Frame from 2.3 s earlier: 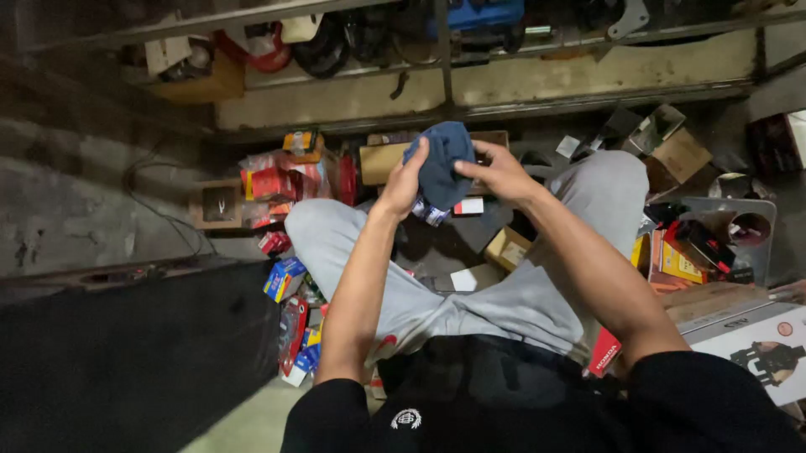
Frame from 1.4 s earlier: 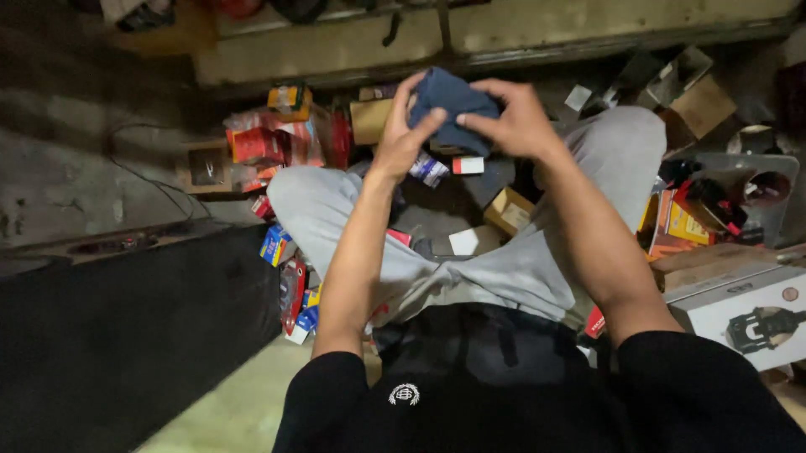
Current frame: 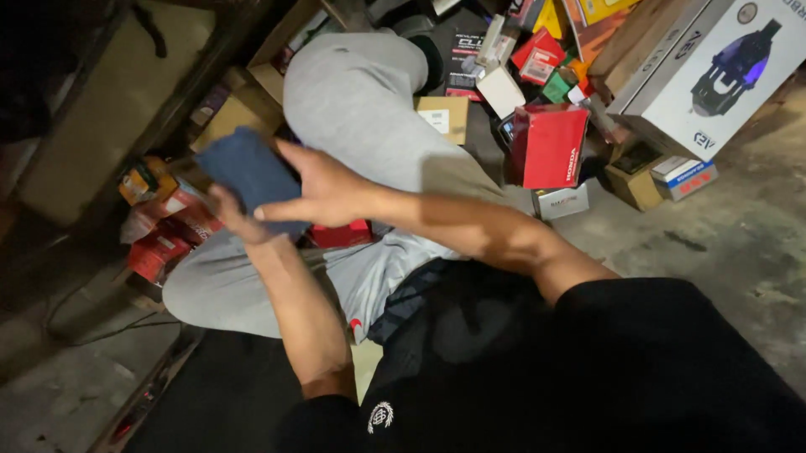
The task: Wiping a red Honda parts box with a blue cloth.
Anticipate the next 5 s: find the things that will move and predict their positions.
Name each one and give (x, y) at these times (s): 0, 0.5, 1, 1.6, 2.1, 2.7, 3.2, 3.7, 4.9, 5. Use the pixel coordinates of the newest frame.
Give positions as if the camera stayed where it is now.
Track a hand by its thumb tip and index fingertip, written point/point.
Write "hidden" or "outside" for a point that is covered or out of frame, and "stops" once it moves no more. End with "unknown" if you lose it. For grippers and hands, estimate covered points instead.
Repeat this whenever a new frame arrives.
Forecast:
blue cloth: (252, 176) (603, 62) (651, 117) (606, 124) (661, 79) (528, 134) (329, 216) (287, 137) (209, 276) (191, 234)
red Honda parts box: (547, 146) (547, 146) (547, 146) (600, 108) (611, 63) (452, 186) (159, 338) (246, 237) (248, 227) (291, 244)
left hand: (215, 187)/(228, 144) (351, 139)/(353, 130) (405, 109)/(399, 96) (423, 99)/(413, 81) (377, 103)/(378, 94) (312, 163)/(359, 128) (319, 254)/(307, 200) (246, 246)/(267, 200) (254, 230)/(278, 200) (273, 235)/(296, 197)
right hand: (261, 217)/(255, 150) (621, 53)/(602, 54) (624, 132)/(703, 101) (562, 152)/(634, 100) (604, 114)/(698, 48) (523, 135)/(555, 3) (350, 287)/(304, 145) (294, 152)/(262, 92) (267, 283)/(202, 287) (249, 248)/(183, 239)

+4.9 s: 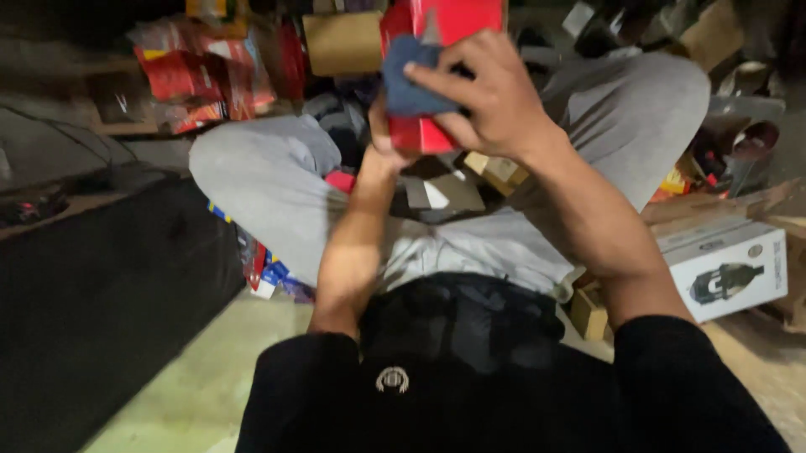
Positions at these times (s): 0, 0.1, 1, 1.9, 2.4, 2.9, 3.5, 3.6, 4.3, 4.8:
blue cloth: (413, 76) (440, 26) (394, 139) outside (408, 67) (446, 39) outside (451, 8) (425, 66) (430, 101)
red Honda parts box: (438, 69) (442, 115) (438, 72) (431, 92) (400, 75) (368, 57) (393, 73) (420, 87) (355, 71) (346, 71)
left hand: (389, 87)/(431, 77) (391, 105)/(430, 90) (396, 115)/(429, 97) (381, 109)/(415, 83) (360, 99)/(404, 67) (330, 102)/(363, 51) (345, 111)/(374, 70) (366, 106)/(399, 77) (333, 114)/(356, 71) (335, 112)/(346, 74)
right hand: (438, 123)/(411, 78) (455, 82)/(444, 22) (432, 171)/(384, 151) (493, 19)/outside (433, 111)/(401, 81) (453, 79)/(447, 41) (495, 3)/outside (467, 27)/outside (429, 93)/(424, 61) (444, 111)/(434, 84)

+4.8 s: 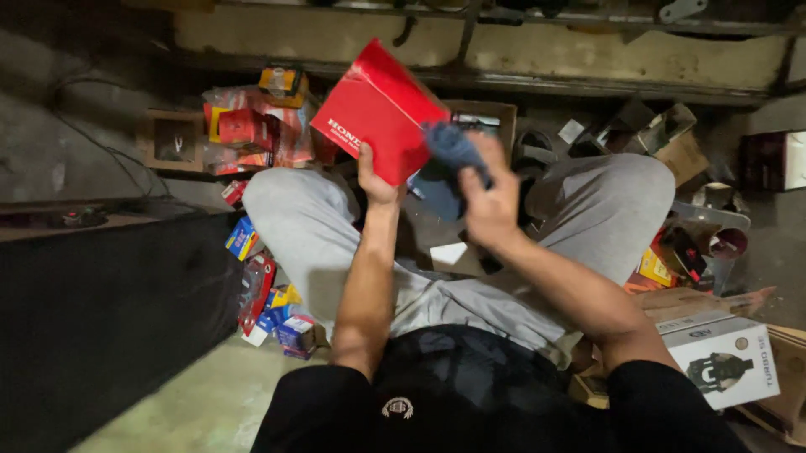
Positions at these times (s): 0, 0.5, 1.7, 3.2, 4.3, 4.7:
blue cloth: (453, 154) (455, 126) (467, 97) (439, 164) (403, 162) (406, 166)
red Honda parts box: (379, 113) (426, 135) (421, 141) (392, 111) (407, 104) (402, 101)
left hand: (362, 146)/(377, 116) (402, 157)/(420, 137) (379, 159)/(407, 131) (362, 144)/(391, 112) (373, 143)/(422, 112) (374, 143)/(427, 134)
right hand: (464, 165)/(459, 141) (460, 162)/(445, 126) (477, 129)/(470, 96) (461, 174)/(447, 154) (431, 168)/(423, 149) (426, 178)/(421, 152)

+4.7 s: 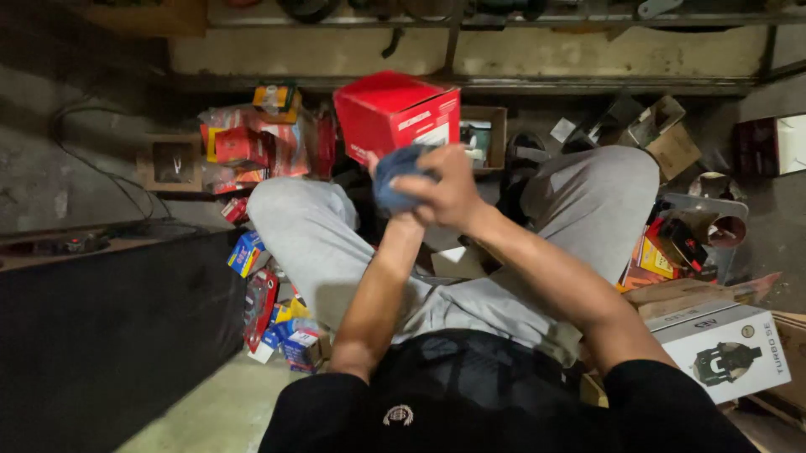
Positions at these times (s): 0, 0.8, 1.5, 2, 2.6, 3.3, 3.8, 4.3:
blue cloth: (401, 179) (408, 166) (398, 187) (423, 163) (413, 169) (483, 94) (482, 114) (481, 140)
red Honda parts box: (395, 116) (397, 116) (378, 116) (365, 120) (392, 117) (386, 123) (388, 116) (404, 134)
left hand: (370, 158)/(421, 146) (369, 159)/(422, 146) (352, 159)/(389, 126) (333, 157)/(370, 116) (370, 162)/(413, 135) (364, 164)/(398, 123) (360, 165)/(382, 121) (370, 150)/(364, 118)
right hand: (421, 189)/(414, 164) (413, 197)/(403, 175) (413, 209)/(399, 198) (434, 193)/(419, 183) (424, 192)/(424, 163) (472, 112)/(487, 92) (497, 121)/(496, 96) (467, 175)/(482, 122)

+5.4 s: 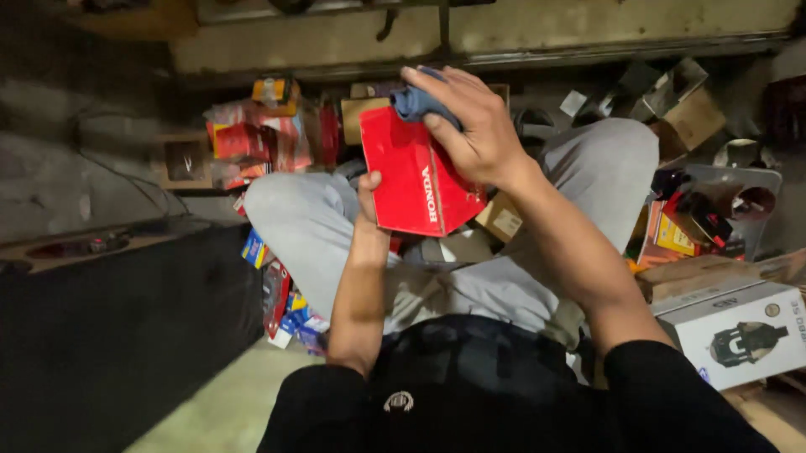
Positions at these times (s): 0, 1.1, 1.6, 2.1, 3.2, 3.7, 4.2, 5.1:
blue cloth: (422, 101) (405, 118) (411, 137) (439, 115) (442, 127) (437, 131) (443, 120) (437, 128)
red Honda parts box: (419, 170) (389, 156) (367, 137) (376, 142) (360, 129) (368, 130) (408, 158) (373, 142)
left hand: (377, 178)/(411, 154) (357, 168)/(383, 138) (335, 172)/(346, 123) (341, 178)/(355, 123) (331, 174)/(342, 117) (344, 179)/(350, 125) (380, 183)/(400, 148) (342, 177)/(354, 120)
right hand: (432, 125)/(415, 80) (416, 150)/(397, 114) (417, 165)/(403, 133) (443, 121)/(441, 93) (432, 153)/(434, 118) (435, 166)/(427, 122) (439, 127)/(431, 84) (435, 134)/(442, 77)

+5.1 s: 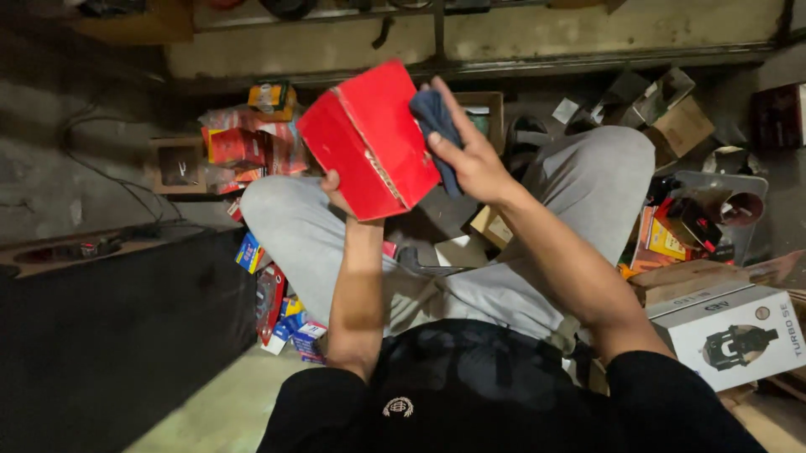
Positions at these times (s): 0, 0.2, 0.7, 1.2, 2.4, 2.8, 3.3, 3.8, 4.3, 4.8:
blue cloth: (436, 128) (442, 140) (448, 119) (464, 97) (460, 105) (460, 157) (444, 112) (453, 132) (500, 105) (465, 102)
red Honda parts box: (370, 141) (360, 127) (380, 128) (384, 123) (410, 148) (372, 115) (378, 122) (388, 128) (416, 138) (440, 178)
left hand: (338, 175)/(352, 118) (323, 164)/(335, 110) (360, 161)/(376, 119) (369, 171)/(379, 126) (371, 160)/(380, 121) (329, 149)/(353, 112) (347, 167)/(358, 124) (362, 173)/(368, 133) (366, 169)/(382, 133) (378, 179)/(402, 149)
right hand: (433, 135)/(442, 78) (435, 138)/(438, 89) (447, 136)/(467, 84) (465, 124)/(485, 66) (462, 136)/(464, 89) (476, 170)/(453, 144) (445, 148)/(454, 108) (429, 146)/(466, 97) (490, 91)/(469, 79) (477, 106)/(432, 132)

